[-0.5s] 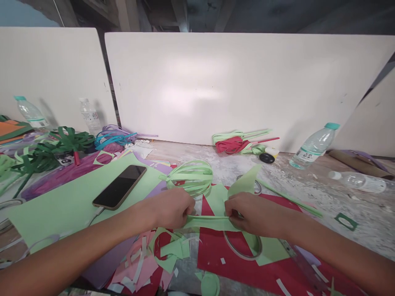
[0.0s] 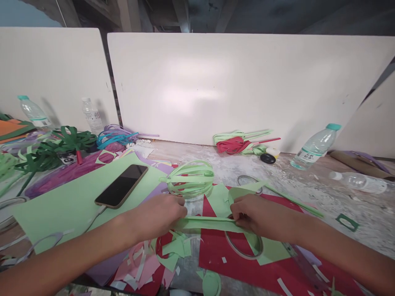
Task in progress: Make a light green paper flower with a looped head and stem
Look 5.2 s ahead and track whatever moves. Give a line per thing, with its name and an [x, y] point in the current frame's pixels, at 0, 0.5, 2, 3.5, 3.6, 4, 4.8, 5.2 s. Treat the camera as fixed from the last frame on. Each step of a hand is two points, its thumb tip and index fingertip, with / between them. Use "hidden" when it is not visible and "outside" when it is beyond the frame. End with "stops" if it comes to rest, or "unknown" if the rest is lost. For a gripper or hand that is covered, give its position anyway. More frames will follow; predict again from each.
light green folded paper stem: [208, 222] [207, 223] [204, 230] [214, 234] [214, 234] [207, 234] [212, 234] [212, 223]

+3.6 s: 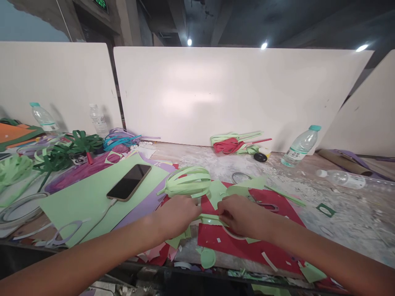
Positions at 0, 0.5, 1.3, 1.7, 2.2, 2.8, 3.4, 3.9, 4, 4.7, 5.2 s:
light green folded paper stem: [210, 219] [204, 219] [208, 219] [208, 211] [209, 213] [208, 214] [205, 211] [216, 199] [215, 200] [215, 198] [216, 192]
light green looped paper flower head: [188, 181] [188, 181] [188, 181] [188, 181] [188, 181] [188, 181] [189, 191] [195, 182] [192, 182] [192, 174] [192, 174]
left hand: [182, 216]/[191, 221] [170, 218]/[175, 225] [193, 213]/[196, 220] [191, 206]/[193, 212] [190, 213]/[194, 213] [181, 230]/[191, 224] [184, 215]/[190, 213] [198, 200]/[198, 203] [196, 201]/[193, 203] [197, 199]/[190, 200] [184, 193]/[190, 190]
right hand: [229, 217]/[232, 223] [227, 217]/[230, 223] [228, 218]/[225, 224] [225, 211]/[222, 216] [231, 215]/[229, 220] [230, 217]/[230, 223] [231, 213]/[231, 220] [235, 201]/[239, 211] [236, 203]/[242, 213] [234, 203]/[241, 210] [252, 197]/[250, 202]

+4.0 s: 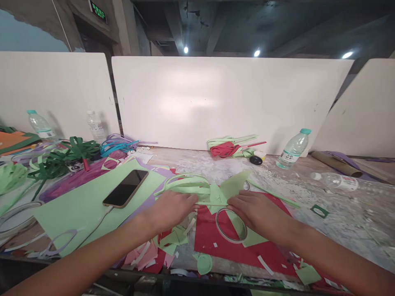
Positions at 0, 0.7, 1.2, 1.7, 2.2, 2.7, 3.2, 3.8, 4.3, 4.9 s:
light green folded paper stem: [212, 204] [211, 203] [213, 196] [213, 191] [212, 186] [215, 162] [212, 170] [216, 164] [201, 161] [196, 165]
small metal scissors: [254, 208] [254, 208] [254, 208] [254, 208] [254, 208] [254, 208] [249, 183] [251, 137] [224, 154] [215, 163]
light green looped paper flower head: [188, 187] [175, 179] stops
left hand: [193, 205]/[190, 207] [194, 203]/[187, 205] [181, 197]/[187, 195] [202, 193]/[205, 188] [206, 190]/[209, 190] [210, 169]/[204, 179] [214, 177]/[207, 182] [224, 166]/[227, 173] [216, 167]/[215, 176] [216, 175]/[216, 184]
right hand: [232, 207]/[238, 216] [230, 206]/[237, 214] [247, 201]/[246, 205] [226, 194]/[224, 193] [222, 188]/[217, 186] [253, 195]/[249, 191] [251, 193]/[250, 195] [221, 151]/[222, 161] [223, 170]/[216, 157] [219, 174]/[214, 163]

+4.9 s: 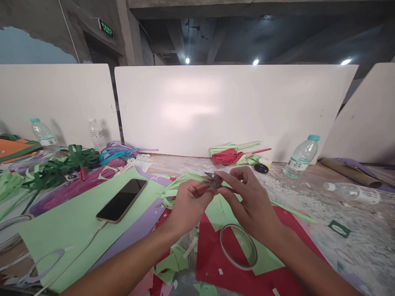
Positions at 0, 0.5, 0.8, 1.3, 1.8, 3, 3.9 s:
left hand: [219, 189]/[219, 199] [216, 184]/[221, 179] [217, 186]/[221, 180] [217, 186]/[222, 186] [217, 187]/[215, 177] [208, 179]/[208, 174] [207, 179]/[207, 184]

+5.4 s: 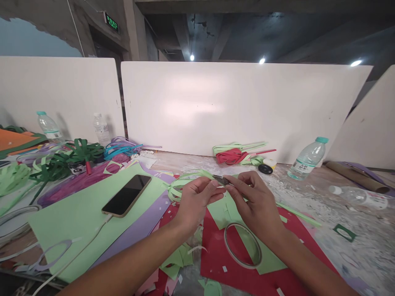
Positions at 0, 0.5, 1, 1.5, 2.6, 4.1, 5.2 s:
light green folded paper stem: [209, 177] [211, 178] [212, 180] [215, 184] [211, 177] [189, 171] [190, 172]
small metal scissors: [226, 183] [227, 183] [227, 184] [226, 187] [233, 191] [241, 187] [241, 187]
left hand: [219, 180]/[218, 189] [222, 183]/[220, 192] [225, 188]/[227, 193] [231, 191]/[235, 199] [214, 173]/[213, 174] [196, 174]/[194, 173] [196, 175]/[193, 178]
right hand: [231, 188]/[225, 177] [231, 188]/[224, 178] [231, 189]/[224, 178] [229, 191]/[222, 181] [227, 191]/[235, 199] [245, 192]/[235, 184] [245, 194]/[239, 182]

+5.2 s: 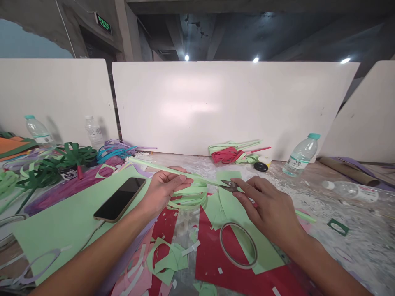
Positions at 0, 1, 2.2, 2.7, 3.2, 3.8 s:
light green folded paper stem: [182, 173] [186, 178] [186, 182] stops
left hand: [188, 176]/[186, 179] [191, 180]/[190, 179] [194, 186]/[195, 183] [198, 188]/[198, 187] [197, 187]/[197, 187] [202, 190]/[201, 189]
right hand: [238, 194]/[233, 182] [238, 194]/[232, 185] [235, 196]/[232, 190] [234, 197]/[229, 189] [238, 197]/[233, 186] [234, 198]/[231, 193]

